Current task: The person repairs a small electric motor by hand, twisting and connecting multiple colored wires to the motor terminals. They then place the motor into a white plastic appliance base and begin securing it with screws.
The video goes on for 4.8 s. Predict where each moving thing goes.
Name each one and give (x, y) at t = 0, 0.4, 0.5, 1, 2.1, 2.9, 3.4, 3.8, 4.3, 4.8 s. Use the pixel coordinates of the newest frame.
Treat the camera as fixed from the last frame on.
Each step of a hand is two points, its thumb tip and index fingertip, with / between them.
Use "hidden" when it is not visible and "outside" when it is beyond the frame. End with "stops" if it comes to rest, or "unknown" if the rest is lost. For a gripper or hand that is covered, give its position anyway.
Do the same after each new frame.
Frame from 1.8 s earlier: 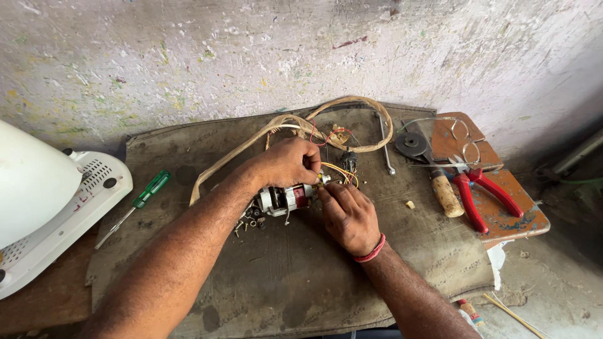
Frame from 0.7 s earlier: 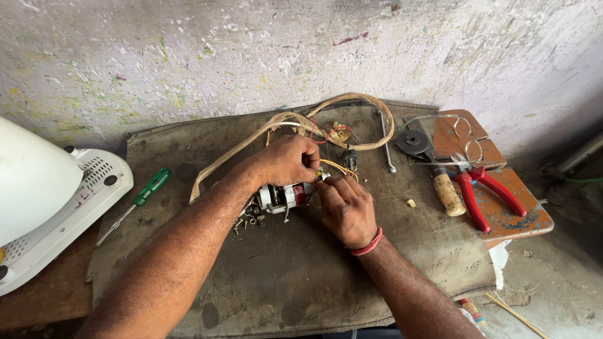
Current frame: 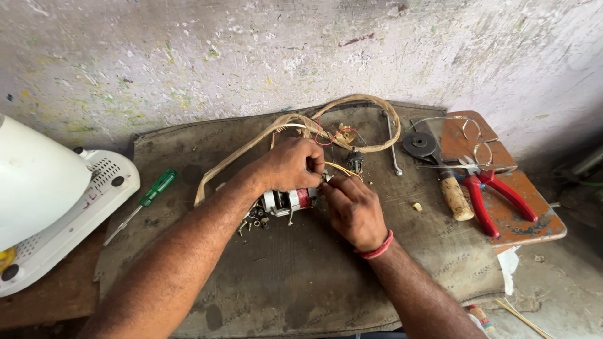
small electric motor with red core: (296, 198) (293, 199) (293, 199) (294, 184) (295, 185) (296, 186) (298, 191) (298, 197) stops
left hand: (318, 180)/(315, 173) (317, 179)/(320, 172) (318, 181)/(321, 173) (309, 191)/(317, 172) (311, 190)/(316, 172) (310, 191)/(318, 178) (301, 192)/(299, 153) (261, 211)/(256, 201) (261, 204)/(255, 206) (261, 210)/(256, 202)
right hand: (332, 198)/(324, 186) (335, 207)/(324, 188) (334, 208)/(323, 190) (329, 197)/(322, 183) (333, 195)/(323, 180) (326, 191)/(324, 180) (327, 195)/(329, 171) (324, 208)/(322, 163) (328, 210)/(322, 164) (330, 209)/(322, 165)

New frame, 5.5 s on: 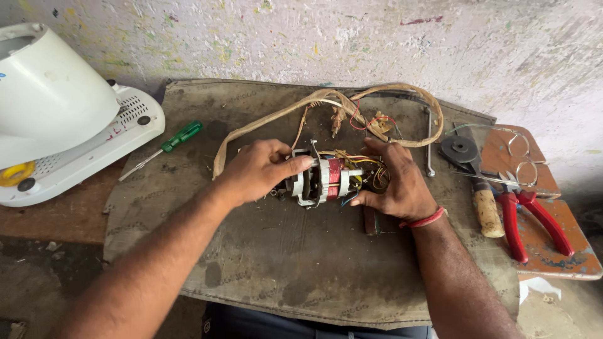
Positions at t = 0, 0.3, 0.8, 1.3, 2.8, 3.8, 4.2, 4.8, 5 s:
small electric motor with red core: (326, 179) (326, 180) (328, 183) (336, 153) (319, 177) (328, 188) stops
black rotary switch with colored wires: (386, 149) (386, 149) (387, 152) (393, 152) (391, 152) (391, 153) (397, 154) (408, 147) (402, 146)
small strip of dark insulating tape: hidden hidden hidden hidden (248, 157) (252, 152) (318, 143) (353, 157) (355, 156)
left hand: (304, 163)/(288, 161) (309, 161)/(296, 190) (302, 153)/(308, 182) (317, 160)/(303, 137) (277, 196)/(293, 163) (252, 159)/(253, 139) (327, 150)/(325, 143) (363, 162)/(357, 151) (359, 163)/(358, 149)
right hand: (353, 202)/(370, 141) (408, 148)/(403, 134) (397, 145)/(392, 144) (383, 148)/(387, 150) (382, 149)/(389, 149) (380, 151)/(388, 151) (384, 150)/(391, 151) (359, 173)/(370, 149) (360, 169)/(366, 156)

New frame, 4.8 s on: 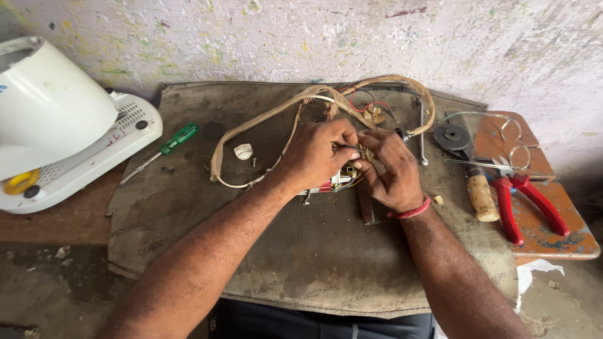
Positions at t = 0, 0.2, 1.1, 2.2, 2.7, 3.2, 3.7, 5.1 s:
left hand: (356, 152)/(350, 142) (353, 153)/(351, 139) (360, 151)/(346, 150) (363, 147)/(342, 154) (356, 137)/(341, 142) (347, 138)/(341, 145) (356, 142)/(351, 136) (331, 139)/(344, 114)
right hand: (353, 163)/(362, 139) (354, 159)/(359, 145) (358, 155)/(361, 147) (354, 155)/(361, 149) (356, 155)/(363, 147) (357, 154)/(363, 147) (361, 151)/(367, 145) (359, 173)/(357, 166)

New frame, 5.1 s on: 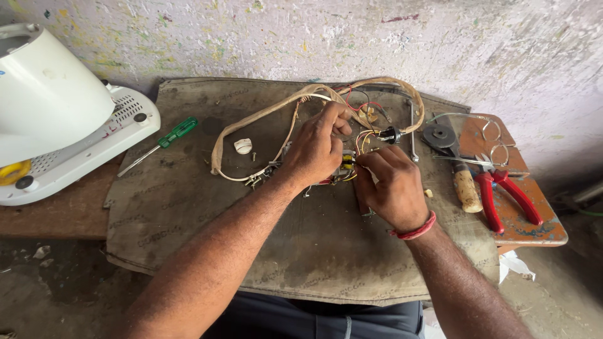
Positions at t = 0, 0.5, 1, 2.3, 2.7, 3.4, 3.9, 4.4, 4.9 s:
left hand: (333, 136)/(346, 113) (333, 138)/(345, 116) (334, 137)/(346, 116) (336, 138)/(345, 129) (337, 140)/(344, 134) (352, 167)/(354, 153) (354, 162)/(358, 154) (351, 165)/(349, 163) (349, 167)/(344, 167)
right hand: (360, 169)/(359, 162) (353, 171)/(359, 168) (359, 174)/(354, 141) (354, 166)/(357, 161) (355, 169)/(355, 163) (363, 178)/(370, 166) (356, 181)/(364, 167) stops

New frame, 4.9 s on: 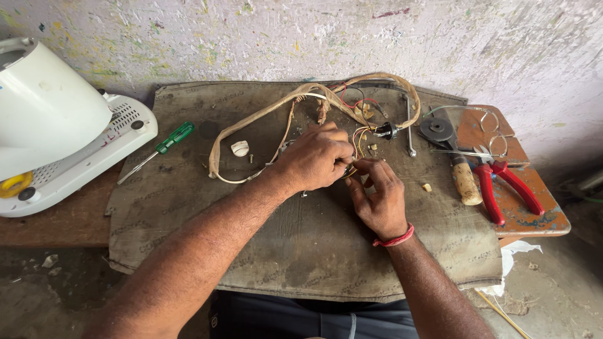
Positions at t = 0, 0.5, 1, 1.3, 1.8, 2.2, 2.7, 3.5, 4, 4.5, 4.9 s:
left hand: (344, 163)/(338, 164) (343, 169)/(338, 167) (334, 178)/(337, 168) (334, 181)/(341, 166) (340, 154)/(335, 137) (343, 161)/(333, 144) (343, 161)/(328, 133) (342, 162)/(329, 136) (340, 159)/(332, 142) stops
right hand: (348, 180)/(354, 165) (348, 182)/(354, 166) (348, 178)/(354, 157) (351, 178)/(353, 158) (351, 182)/(352, 159) (352, 180)/(352, 159) (352, 180)/(356, 159) (350, 168)/(354, 162) (346, 164)/(354, 166) (353, 157)/(355, 157) (349, 161)/(359, 162)

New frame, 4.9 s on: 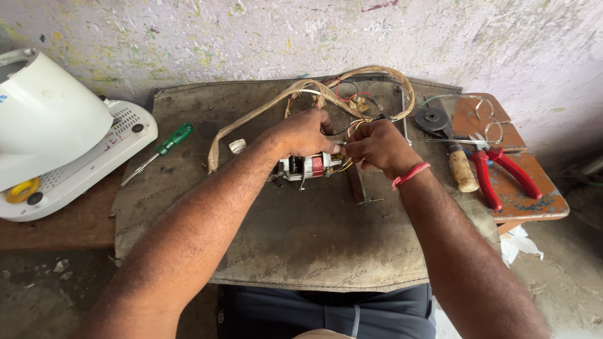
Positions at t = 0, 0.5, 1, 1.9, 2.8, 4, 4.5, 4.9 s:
left hand: (338, 153)/(326, 132) (337, 153)/(324, 136) (335, 151)/(324, 137) (337, 157)/(335, 142) (337, 153)/(336, 154) stops

